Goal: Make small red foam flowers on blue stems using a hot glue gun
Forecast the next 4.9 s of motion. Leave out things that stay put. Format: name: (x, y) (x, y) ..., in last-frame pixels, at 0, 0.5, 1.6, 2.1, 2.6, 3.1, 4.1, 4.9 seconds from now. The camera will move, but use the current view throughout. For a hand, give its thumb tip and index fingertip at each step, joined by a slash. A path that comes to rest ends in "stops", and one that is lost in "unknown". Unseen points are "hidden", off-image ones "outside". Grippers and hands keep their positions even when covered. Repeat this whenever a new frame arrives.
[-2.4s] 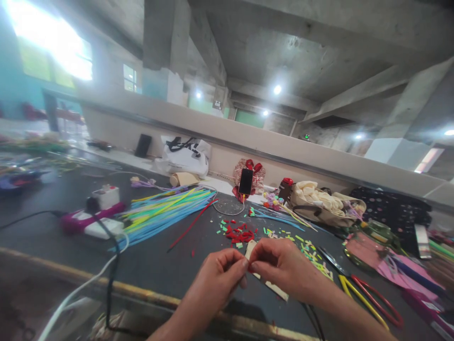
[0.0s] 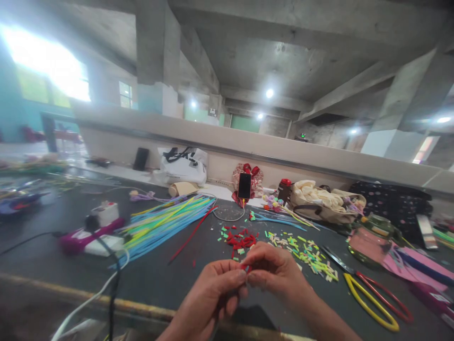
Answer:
blue stem with red foam tip: (246, 269) (248, 275) (246, 278) (247, 282) (246, 281) (244, 284) (240, 274) (239, 279)
left hand: (247, 273)/(244, 282) (250, 276)/(244, 286) (249, 279)/(243, 292) (247, 283)/(242, 295) (247, 285)/(241, 299) (244, 288)/(240, 300) (246, 278)/(240, 281) (243, 269)/(241, 274)
right hand: (247, 280)/(243, 269) (248, 282)/(245, 276) (247, 289)/(240, 269) (248, 294)/(244, 282) (245, 288)/(242, 285) (246, 293)/(241, 293) (242, 273)/(245, 279) (242, 271)/(245, 278)

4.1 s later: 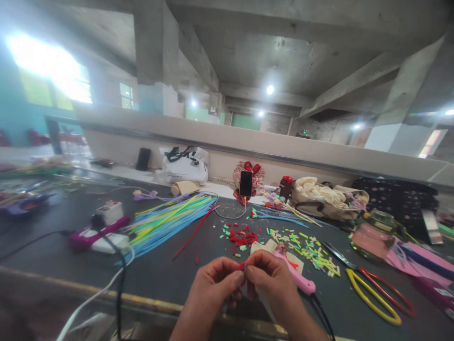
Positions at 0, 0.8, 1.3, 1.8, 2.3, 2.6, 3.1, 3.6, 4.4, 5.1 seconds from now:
left hand: (247, 273)/(241, 277) (244, 265)/(242, 269) (243, 265)/(245, 270) (240, 262)/(242, 274) (235, 257)/(239, 256) (246, 272)/(243, 274) (245, 273)/(242, 282) (249, 277)/(251, 288) (244, 267)/(243, 286) (245, 269)/(246, 288)
right hand: (243, 268)/(246, 274) (243, 267)/(247, 273) (244, 264)/(245, 270) (241, 263)/(241, 271) (242, 260)/(241, 266) (246, 260)/(246, 266) (244, 269)/(243, 257) (243, 265)/(246, 267) (251, 273)/(245, 258) (250, 266)/(250, 270)

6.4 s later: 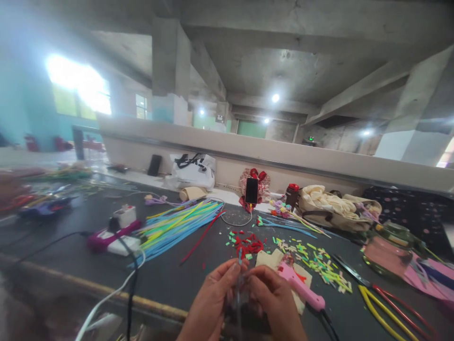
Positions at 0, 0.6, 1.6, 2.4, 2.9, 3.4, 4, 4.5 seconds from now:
blue stem with red foam tip: (240, 261) (240, 267) (241, 262) (233, 259) (259, 303) (262, 306) (246, 304) (212, 281)
left hand: (242, 264)/(247, 264) (241, 263)/(247, 263) (246, 273)/(249, 267) (238, 264)/(235, 275) (263, 313)/(261, 328) (264, 317)/(262, 331) (248, 311)/(241, 321) (217, 290)/(210, 292)
right hand: (248, 276)/(245, 284) (241, 288)/(238, 299) (241, 284)/(237, 295) unknown

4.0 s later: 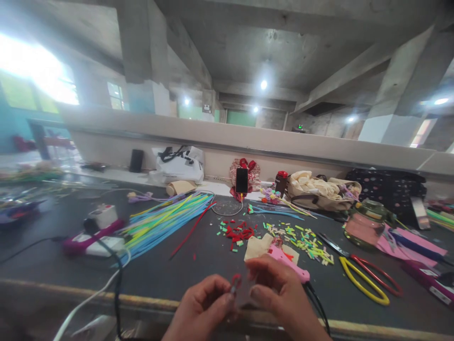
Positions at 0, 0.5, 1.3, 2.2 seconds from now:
blue stem with red foam tip: (234, 288) (201, 271) (256, 249) (261, 250)
pink hot glue gun: (285, 261) (283, 261) (286, 252) (315, 237)
left hand: (236, 295)/(230, 305) (205, 279)/(199, 282) (260, 252)/(256, 256) (264, 253)/(260, 258)
right hand: (252, 289)/(247, 272) (297, 270)/(295, 276) (290, 257)/(285, 249) (319, 234)/(304, 235)

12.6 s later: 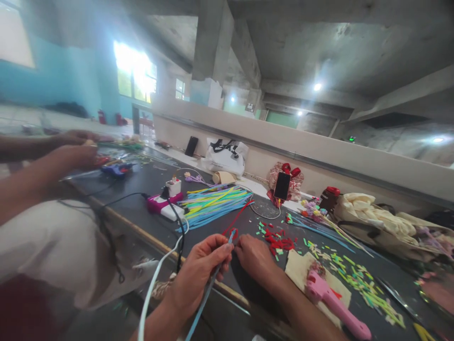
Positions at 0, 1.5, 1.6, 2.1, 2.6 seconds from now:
blue stem with red foam tip: (230, 241) (272, 271) (270, 270) (278, 271) (298, 283)
small red foam piece: hidden (266, 285) (266, 284) (270, 287) (303, 273)
left hand: (233, 245)/(229, 250) (281, 282)/(274, 283) (279, 281)/(273, 281) (287, 281)/(280, 284) (297, 285)/(292, 301)
right hand: (238, 247)/(238, 250) (284, 280)/(280, 298) (283, 280)/(279, 296) (291, 295)/(286, 298) (332, 280)/(327, 286)

